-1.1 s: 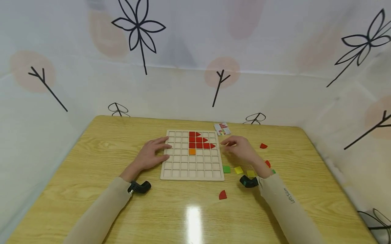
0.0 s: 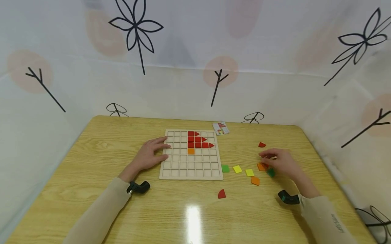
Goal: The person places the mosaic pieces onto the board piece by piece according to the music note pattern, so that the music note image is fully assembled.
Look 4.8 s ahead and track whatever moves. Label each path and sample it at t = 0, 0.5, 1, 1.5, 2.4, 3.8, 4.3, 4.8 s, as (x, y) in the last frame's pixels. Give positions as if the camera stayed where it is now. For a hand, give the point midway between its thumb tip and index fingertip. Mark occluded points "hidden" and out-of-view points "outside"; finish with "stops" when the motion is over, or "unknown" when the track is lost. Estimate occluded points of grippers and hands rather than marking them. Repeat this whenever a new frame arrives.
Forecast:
light green square tile: (225, 168) (225, 168) (226, 168) (227, 162) (218, 160) (193, 159) stops
right hand: (266, 158) (237, 166) (232, 168) (232, 162) (223, 160) (199, 160) stops

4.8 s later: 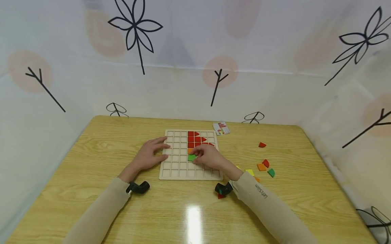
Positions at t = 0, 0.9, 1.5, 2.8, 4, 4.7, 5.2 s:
orange square tile: (261, 167) (261, 167) hidden (253, 164) (248, 152) (219, 152) (200, 159)
right hand: (197, 159) (202, 154) (232, 149) (258, 165) (255, 151) (226, 153) (206, 161)

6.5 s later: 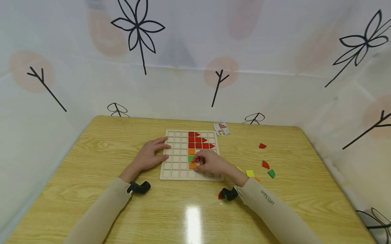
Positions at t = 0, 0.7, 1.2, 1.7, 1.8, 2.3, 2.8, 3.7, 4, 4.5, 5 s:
red quarter-circle tile: (265, 165) (265, 165) (265, 165) (265, 165) (265, 165) (265, 165) (265, 165) (264, 162) (264, 161) (267, 159) (251, 157)
right hand: (198, 167) (197, 167) (198, 167) (207, 164) (212, 162) (249, 154) (270, 161) (269, 163) (268, 162) (271, 159) (258, 157)

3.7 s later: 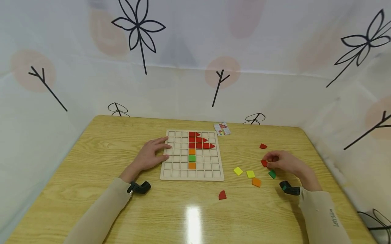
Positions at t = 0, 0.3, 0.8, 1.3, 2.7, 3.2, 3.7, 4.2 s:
red quarter-circle tile: (265, 163) (265, 161) (267, 159) (252, 157) (193, 172) stops
right hand: (270, 163) (269, 162) (272, 160) (258, 157) (199, 173) (198, 173) stops

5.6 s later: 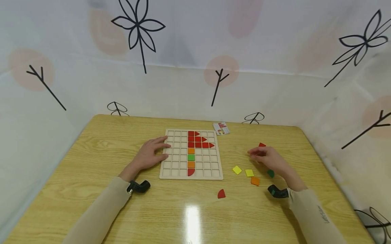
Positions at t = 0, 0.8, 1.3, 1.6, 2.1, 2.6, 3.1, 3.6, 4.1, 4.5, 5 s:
yellow square tile: (249, 173) (250, 172) (249, 169) (249, 169) (249, 167) (242, 159) (218, 161) (200, 162) (186, 169) (184, 171) (183, 172)
right hand: (256, 156) (255, 172) (255, 169) (255, 169) (254, 166) (248, 158) (225, 159) (207, 164) (193, 170) (189, 173) (189, 174)

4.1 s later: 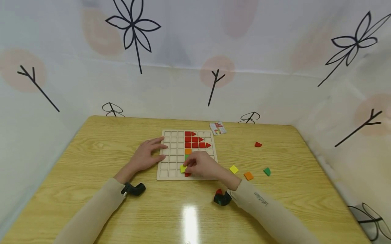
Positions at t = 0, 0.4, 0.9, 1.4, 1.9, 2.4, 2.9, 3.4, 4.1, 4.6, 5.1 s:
yellow square tile: (234, 169) (234, 169) (234, 169) (234, 169) (234, 169) (234, 169) (234, 169) (233, 168) (232, 164) (216, 159) (197, 158)
right hand: (190, 170) (186, 173) (186, 175) (187, 171) (206, 159) (232, 159) (239, 167) (238, 169) (237, 164) (223, 159) (205, 158)

